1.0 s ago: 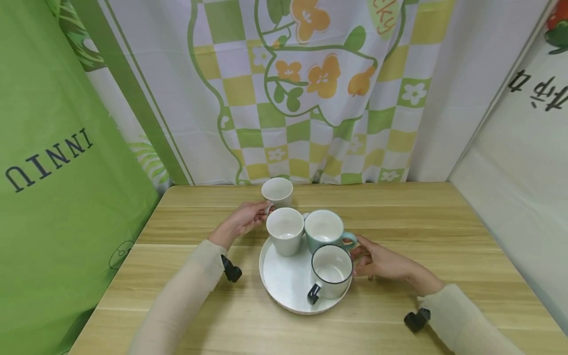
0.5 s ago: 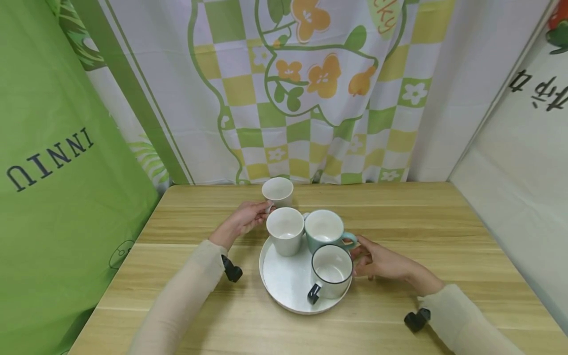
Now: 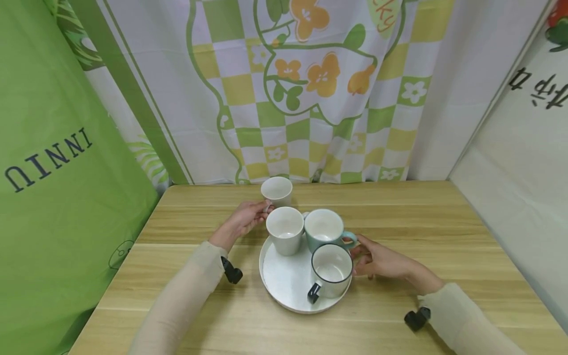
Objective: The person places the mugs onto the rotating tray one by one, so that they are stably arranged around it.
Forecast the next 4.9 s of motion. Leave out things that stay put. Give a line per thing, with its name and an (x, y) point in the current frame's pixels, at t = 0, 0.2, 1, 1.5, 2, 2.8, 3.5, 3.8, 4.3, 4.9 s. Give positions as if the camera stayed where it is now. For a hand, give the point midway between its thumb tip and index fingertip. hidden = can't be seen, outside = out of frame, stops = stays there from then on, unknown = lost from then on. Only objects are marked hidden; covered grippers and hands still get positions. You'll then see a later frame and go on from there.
white ceramic mug: (277, 193) (277, 193) (273, 193) (267, 193) (265, 192) (259, 191) (254, 189) (252, 189) (251, 193) (252, 202)
left hand: (276, 205) (275, 205) (271, 204) (266, 203) (263, 204) (256, 203) (248, 201) (245, 201) (242, 206) (239, 217)

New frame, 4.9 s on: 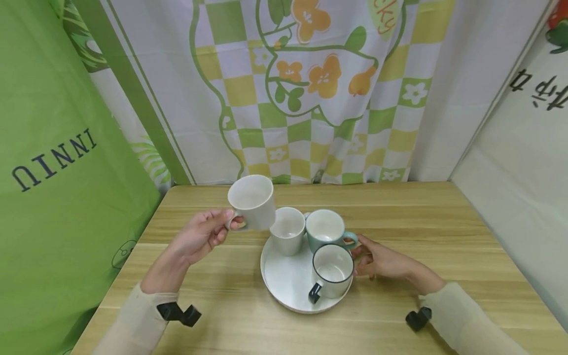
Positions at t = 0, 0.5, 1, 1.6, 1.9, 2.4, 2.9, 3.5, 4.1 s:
white ceramic mug: (254, 202) (263, 214) (274, 227) (285, 246) (286, 251) (291, 260) stops
left hand: (241, 216) (247, 231) (256, 243) (264, 261) (267, 266) (273, 276) stops

